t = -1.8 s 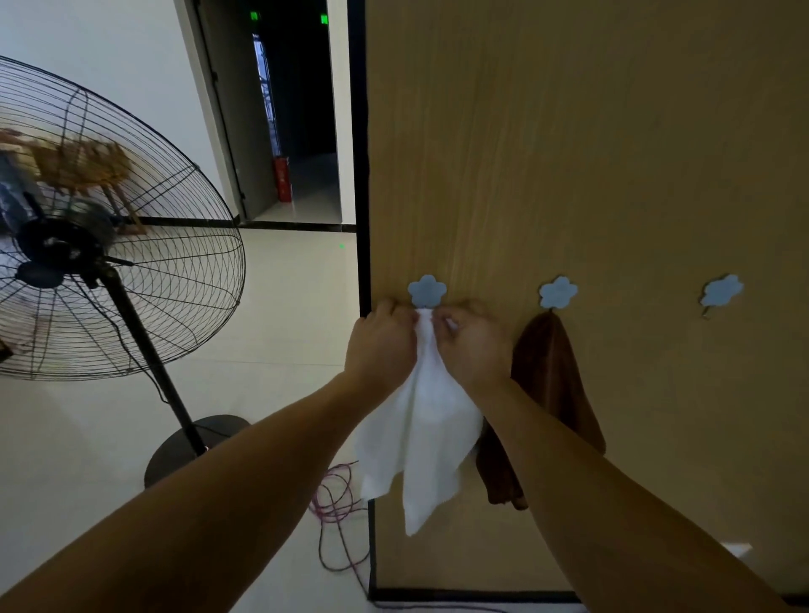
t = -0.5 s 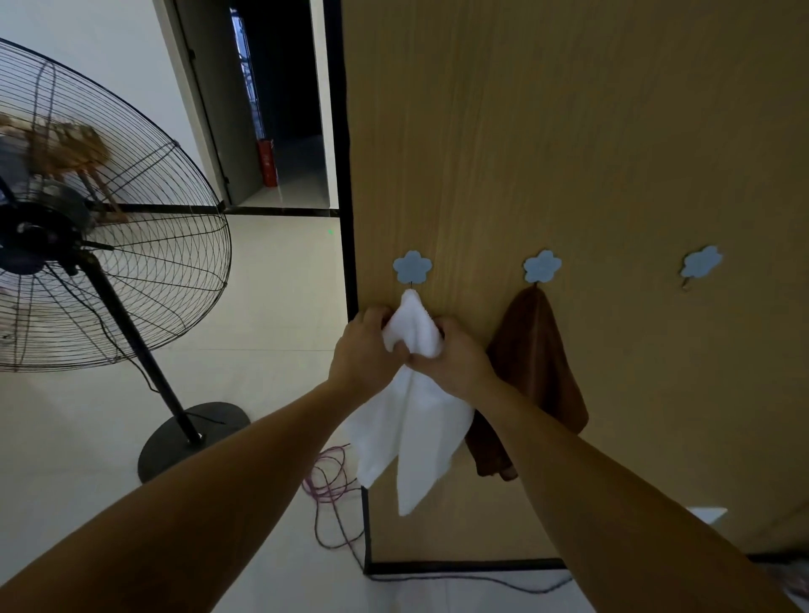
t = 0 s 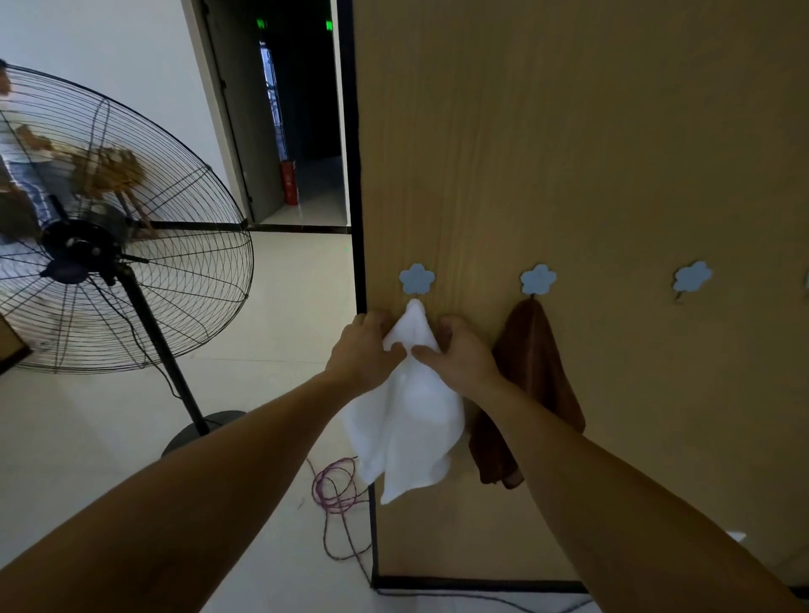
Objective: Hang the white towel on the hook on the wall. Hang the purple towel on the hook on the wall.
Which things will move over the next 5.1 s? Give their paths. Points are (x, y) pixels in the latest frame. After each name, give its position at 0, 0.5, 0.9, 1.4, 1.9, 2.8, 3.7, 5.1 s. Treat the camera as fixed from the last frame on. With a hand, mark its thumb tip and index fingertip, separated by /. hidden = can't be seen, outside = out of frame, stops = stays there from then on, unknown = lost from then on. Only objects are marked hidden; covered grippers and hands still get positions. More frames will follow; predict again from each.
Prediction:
white towel: (408, 407) (408, 409) (405, 383) stops
left hand: (405, 343)/(393, 326) (403, 344)/(392, 318) (458, 404)/(456, 389) outside unknown
right hand: (411, 345)/(435, 323) (430, 354)/(454, 330) (483, 429)/(517, 394) outside unknown

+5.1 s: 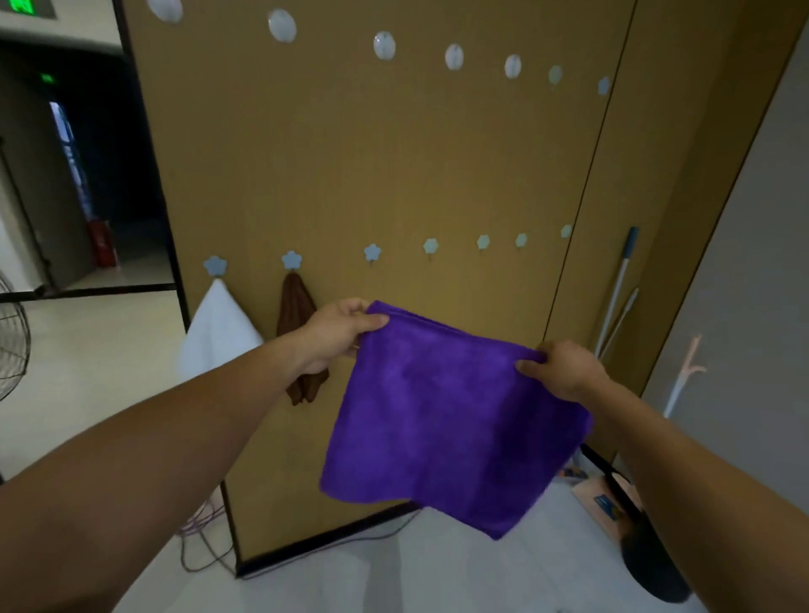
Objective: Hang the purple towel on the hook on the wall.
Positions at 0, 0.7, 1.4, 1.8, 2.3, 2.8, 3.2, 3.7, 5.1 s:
purple towel: (449, 417) (389, 418) (350, 412) (320, 435) (323, 389) (361, 358) (376, 339) (365, 340) (367, 363)
left hand: (390, 320)/(385, 321) (335, 381)/(342, 383) (368, 312)/(364, 320) (331, 350)/(321, 354) (275, 324)/(283, 331) (367, 285)/(357, 290) (365, 255)/(357, 265) (356, 273)/(353, 274) (367, 300)/(365, 301)
right hand: (515, 364)/(536, 371) (412, 290)/(414, 289) (400, 337)/(397, 311) (344, 349)/(345, 355) (320, 303)/(331, 312) (379, 284)/(385, 291) (384, 257)/(382, 260) (376, 264)/(384, 260) (385, 289)/(384, 291)

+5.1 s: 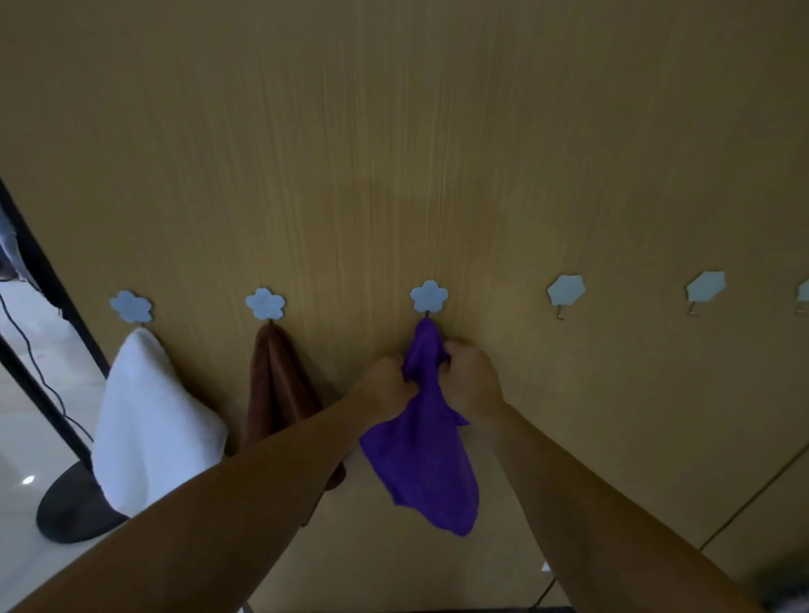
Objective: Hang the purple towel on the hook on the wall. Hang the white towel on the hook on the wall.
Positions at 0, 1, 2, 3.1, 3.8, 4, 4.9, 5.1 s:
purple towel: (426, 436) (411, 395) stops
left hand: (411, 379)/(406, 384) (400, 404)/(389, 368) unknown
right hand: (449, 364)/(444, 375) (452, 415)/(490, 371) unknown

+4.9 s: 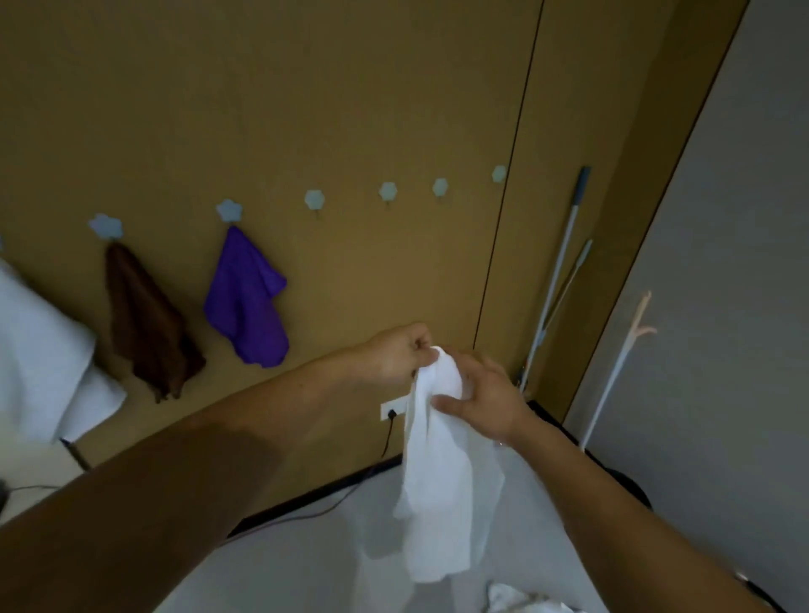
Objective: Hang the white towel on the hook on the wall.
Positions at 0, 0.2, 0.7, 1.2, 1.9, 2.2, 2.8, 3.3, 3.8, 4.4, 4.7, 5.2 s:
white towel: (442, 468) (390, 451) (273, 505) (62, 492) (54, 481) (41, 366) (131, 394) (83, 381) (82, 429) (99, 409) (89, 393) (61, 400)
left hand: (436, 350)/(427, 357) (401, 330)/(389, 336) (241, 339)/(231, 346) outside outside/(13, 468) (9, 366)/(50, 412) (20, 349)/(49, 352) outside outside outside outside outside
right hand: (431, 395)/(439, 350) (403, 386)/(421, 379) (297, 418)/(301, 396) (84, 430)/(102, 425) (104, 251)/(83, 276) (90, 212)/(43, 235) (136, 201)/(99, 220) (204, 280)/(192, 285) (212, 270)/(228, 255) (249, 278)/(252, 266) (241, 272)/(246, 264) (227, 275)/(229, 261)

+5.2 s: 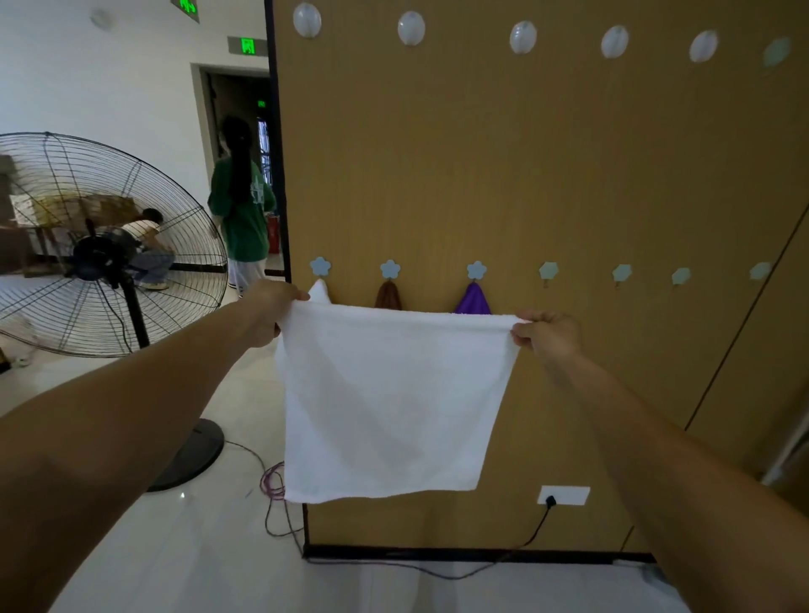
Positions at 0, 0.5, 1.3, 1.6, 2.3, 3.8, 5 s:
white towel: (389, 402) (371, 411) (353, 396) (346, 383) (316, 395) (319, 129) (309, 148)
left hand: (308, 299)/(302, 297) (267, 313)/(280, 302) (245, 305)/(241, 312) (244, 278)/(230, 279) (299, 301)/(288, 314) outside (299, 48)/(302, 49)
right hand: (515, 330)/(517, 319) (492, 335)/(481, 341) (448, 318)/(457, 333) (444, 293)/(453, 293) (355, 293)/(383, 315) outside (318, 60)/(317, 57)

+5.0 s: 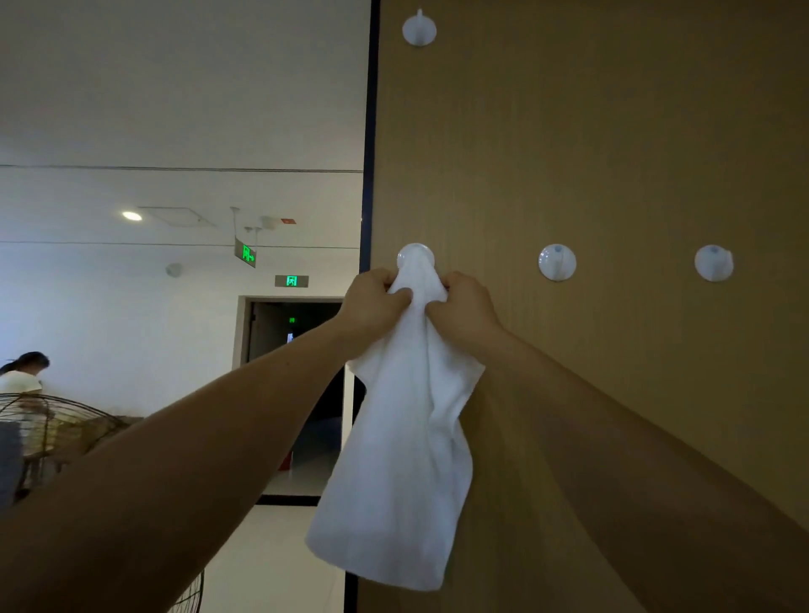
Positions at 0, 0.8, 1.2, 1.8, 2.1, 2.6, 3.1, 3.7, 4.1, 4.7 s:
white towel: (407, 423) (421, 434) (438, 423) (438, 423) hidden hidden hidden hidden hidden hidden
left hand: (404, 289)/(404, 289) (399, 363)/(390, 357) (376, 405)/(374, 411) outside unknown
right hand: (430, 302)/(427, 298) (440, 384)/(452, 372) (489, 413)/(493, 436) unknown

